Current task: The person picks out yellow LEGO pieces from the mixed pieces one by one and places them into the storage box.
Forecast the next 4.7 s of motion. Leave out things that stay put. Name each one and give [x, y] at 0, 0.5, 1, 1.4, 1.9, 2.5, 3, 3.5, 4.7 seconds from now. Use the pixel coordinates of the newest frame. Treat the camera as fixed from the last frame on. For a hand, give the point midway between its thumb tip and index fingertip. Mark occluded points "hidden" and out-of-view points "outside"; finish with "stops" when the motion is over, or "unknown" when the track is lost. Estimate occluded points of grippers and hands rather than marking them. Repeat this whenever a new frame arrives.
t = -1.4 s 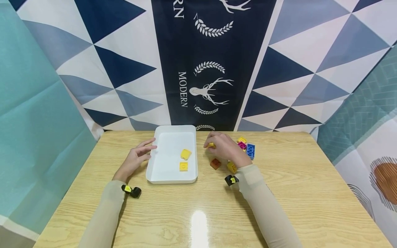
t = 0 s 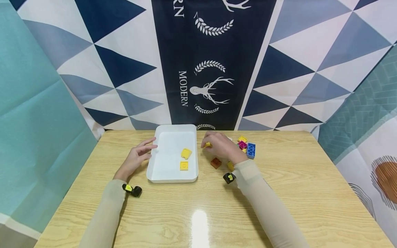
yellow curved LEGO brick: [208, 145] [205, 144] [200, 143] [196, 143] [191, 145] [183, 147] [178, 149] [174, 150] [168, 161]
right hand: [209, 149] [206, 148] [201, 147] [197, 148] [192, 150] [185, 151] [180, 154] [177, 157] [173, 167]

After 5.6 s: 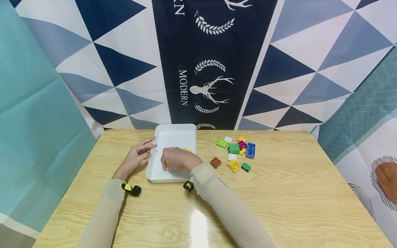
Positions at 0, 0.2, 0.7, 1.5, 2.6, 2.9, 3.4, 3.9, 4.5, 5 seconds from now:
right hand: [176, 169] [175, 170] [175, 170] [171, 171] [169, 168] [170, 164] [171, 162] [171, 160] [175, 161] [180, 161]

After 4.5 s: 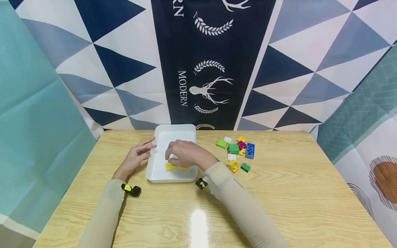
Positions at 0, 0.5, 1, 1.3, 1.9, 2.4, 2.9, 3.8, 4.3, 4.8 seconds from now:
right hand: [175, 162] [180, 161] [186, 160] [189, 159] [195, 159] [203, 160] [208, 161] [218, 161] [225, 156] [230, 158]

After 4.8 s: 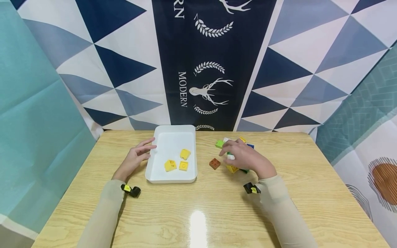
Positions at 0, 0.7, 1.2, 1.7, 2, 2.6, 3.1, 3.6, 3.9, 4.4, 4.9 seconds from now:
golden yellow square LEGO brick: [233, 167] [233, 167] [230, 165] [230, 164] [229, 163] [229, 162] [229, 163] [229, 163] [229, 163] [229, 160] [229, 158]
right hand: [229, 159] [231, 170] [230, 173] [231, 171] [230, 169] [231, 168] [231, 168] [230, 168] [230, 168] [230, 166] [231, 162]

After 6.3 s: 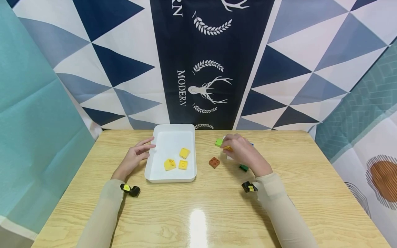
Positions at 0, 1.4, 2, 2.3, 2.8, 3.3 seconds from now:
golden yellow square LEGO brick: [228, 149] [226, 148] [226, 144] [226, 143] [223, 143] [220, 142]
right hand: [229, 150] [227, 150] [227, 147] [227, 146] [224, 146] [221, 144]

